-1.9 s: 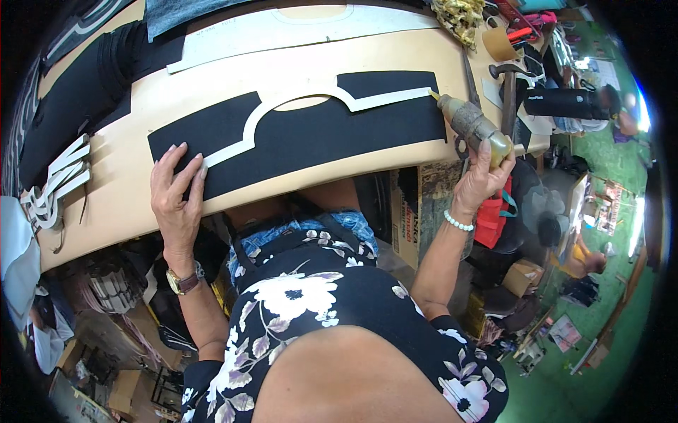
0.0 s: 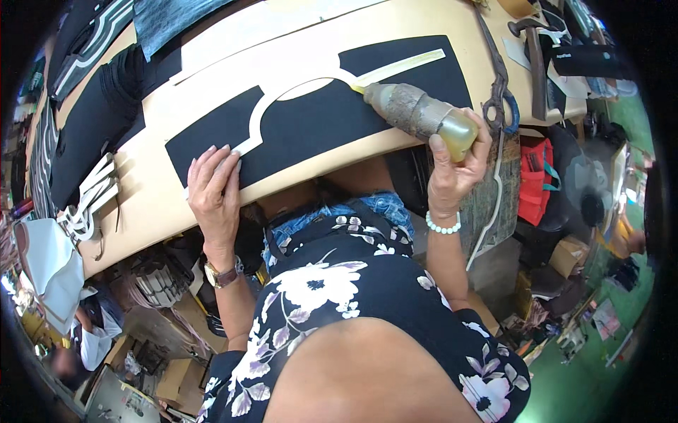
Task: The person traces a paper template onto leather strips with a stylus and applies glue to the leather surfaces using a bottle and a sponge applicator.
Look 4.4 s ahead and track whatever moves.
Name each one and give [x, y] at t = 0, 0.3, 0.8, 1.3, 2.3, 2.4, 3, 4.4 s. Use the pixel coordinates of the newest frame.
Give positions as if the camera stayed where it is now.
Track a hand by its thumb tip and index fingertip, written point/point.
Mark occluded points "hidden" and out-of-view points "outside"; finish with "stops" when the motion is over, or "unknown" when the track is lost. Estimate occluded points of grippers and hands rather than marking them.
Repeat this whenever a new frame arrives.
glue squeeze bottle: [421, 115] [447, 102] [449, 117] [425, 108] [354, 116] [352, 124] [321, 160] [509, 42]
white arched trim strip: [302, 77] [308, 66] [342, 60] [338, 63] [329, 68] [326, 69] stops
left hand: [235, 166]/[234, 153] [242, 149]/[245, 138] [232, 160]/[226, 141] [210, 174]/[197, 153] [209, 177]/[194, 156] [209, 177]/[195, 156] [207, 177]/[197, 154] [173, 195]/[160, 168]
right hand: [436, 134]/[469, 110] [487, 131]/[477, 108] [463, 139]/[491, 130] [432, 127]/[470, 116] [376, 139]/[416, 104] [374, 147]/[414, 109] [342, 190]/[379, 151] [522, 62]/[509, 45]

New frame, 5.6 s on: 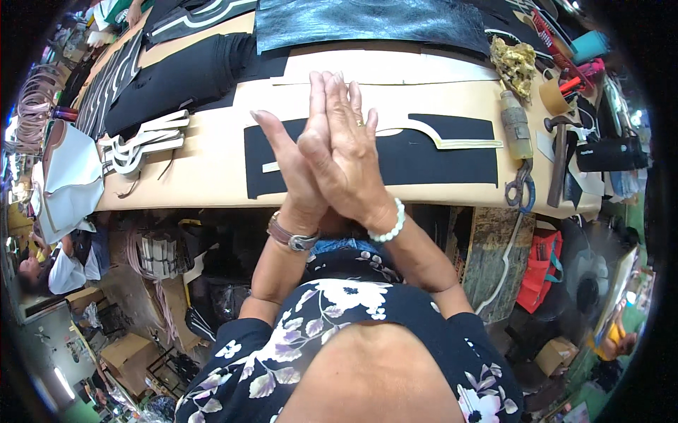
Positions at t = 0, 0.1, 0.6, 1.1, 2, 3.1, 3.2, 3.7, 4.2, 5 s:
white arched trim strip: [400, 123] [400, 123] [400, 123] [400, 123] [400, 123] [389, 133] [388, 132] [387, 131] [378, 144] [365, 166]
left hand: [237, 120]/[323, 73] [234, 122]/[316, 75] [231, 136]/[313, 86] [237, 137]/[300, 90] [277, 146]/[360, 98] [317, 146]/[301, 88] [311, 120]/[303, 82] [311, 100]/[319, 86] [379, 128]/[385, 135] [360, 182]/[377, 166]
right hand: [285, 169]/[330, 90] [280, 192]/[319, 107] [272, 217]/[311, 126] [274, 249]/[299, 172] [410, 78]/[427, 52] [428, 146]/[435, 117] [427, 145]/[435, 116] [426, 146]/[438, 115] [425, 159]/[445, 125] [512, 185]/[520, 173]

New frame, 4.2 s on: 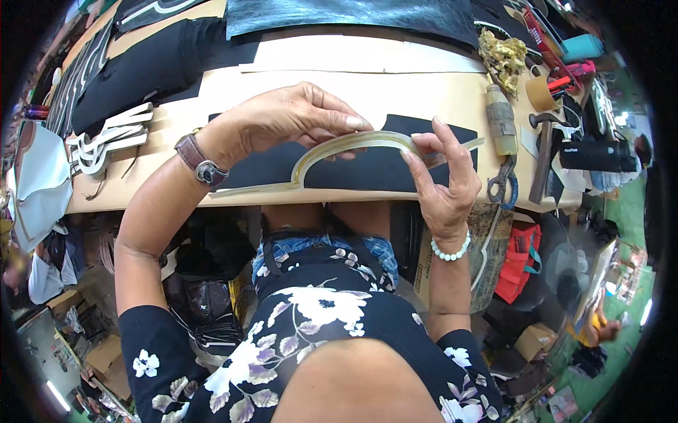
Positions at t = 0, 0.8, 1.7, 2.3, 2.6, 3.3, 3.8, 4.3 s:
white arched trim strip: [358, 139] [340, 162] [342, 153] [342, 150] [341, 149] [343, 151] [345, 152] [348, 153]
left hand: [360, 121]/[366, 127] [336, 178]/[356, 161] [334, 169]/[359, 156] [335, 164]/[360, 154] [333, 168]/[359, 155] [333, 167]/[358, 155] [338, 168]/[360, 155] [345, 168]/[364, 155]
right hand: [409, 155]/[434, 118] [497, 181]/[505, 169] [489, 177]/[500, 165] [488, 175]/[501, 163] [489, 175]/[500, 163] [475, 158]/[492, 144] [459, 153]/[472, 144] [386, 159]/[403, 137]

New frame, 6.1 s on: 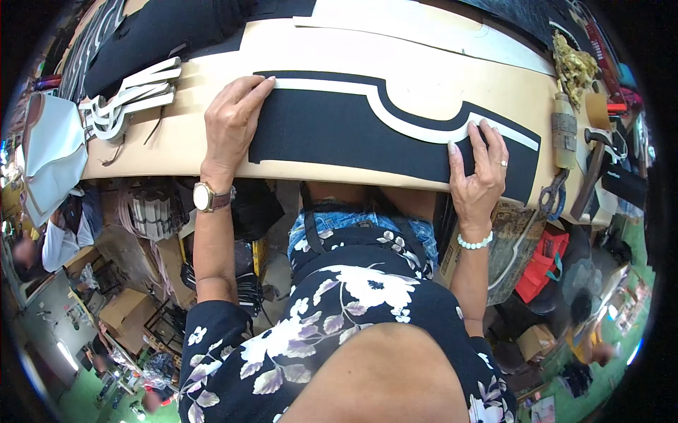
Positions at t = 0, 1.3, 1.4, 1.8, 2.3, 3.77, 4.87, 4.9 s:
white arched trim strip: [421, 133] [427, 136] [427, 136] [427, 136] [427, 136] [410, 124] hidden hidden
dark notched leather panel: [408, 153] [408, 153] [408, 153] [408, 153] [408, 153] [393, 139] [415, 92] [428, 107]
left hand: [262, 94]/[273, 79] [279, 106]/[277, 81] [278, 106]/[277, 81] [296, 102]/[296, 72] [364, 140]/[380, 111] [481, 166]/[494, 136] [196, 32]/[211, 16] [229, 62]/[248, 53]

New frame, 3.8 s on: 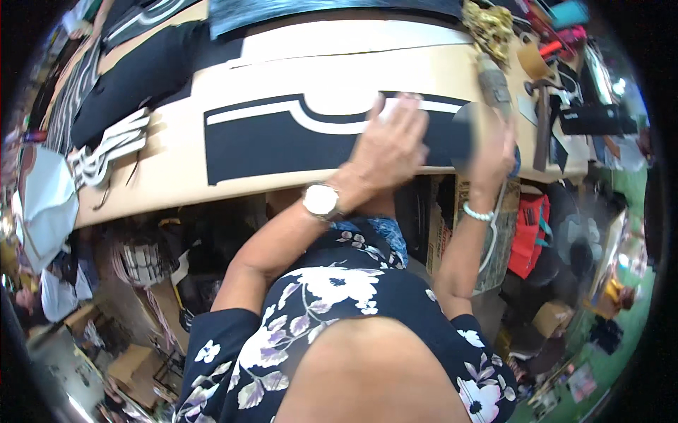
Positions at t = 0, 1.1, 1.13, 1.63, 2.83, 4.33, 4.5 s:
dark notched leather panel: [328, 146] [283, 92] [307, 100] [327, 127] [331, 145] stops
white paper template: [358, 40] [358, 40] [358, 40] [358, 40] [323, 48] [330, 132] [328, 126]
left hand: [416, 148]/[419, 115] [146, 88]/[155, 76] [172, 106]/[184, 97] [273, 125]/[245, 96] [242, 117]/[207, 106] [201, 130]/[180, 110] [203, 128]/[183, 110]
right hand: [495, 127]/[507, 113] [442, 87]/[433, 56] [452, 86]/[445, 57] [416, 105]/[443, 81] [343, 63]/[336, 17] [461, 120]/[489, 102] [460, 114]/[488, 96]

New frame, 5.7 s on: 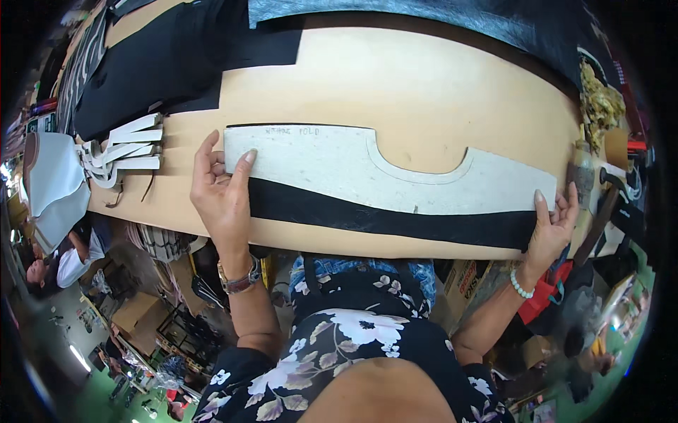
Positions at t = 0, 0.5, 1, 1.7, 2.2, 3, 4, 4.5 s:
left hand: [249, 155]/[221, 133] [252, 154]/[234, 144] [252, 150]/[235, 139] [246, 150]/[234, 135] [242, 150]/[229, 135] [244, 149]/[233, 133] [316, 171]/[253, 135] [311, 158]/[266, 135]
right hand: [540, 193]/[567, 183] [542, 194]/[568, 182] [541, 192]/[568, 182] [534, 194]/[546, 189] [531, 195]/[543, 190] [528, 194]/[540, 187] [620, 119]/[621, 126] [600, 138]/[573, 146]

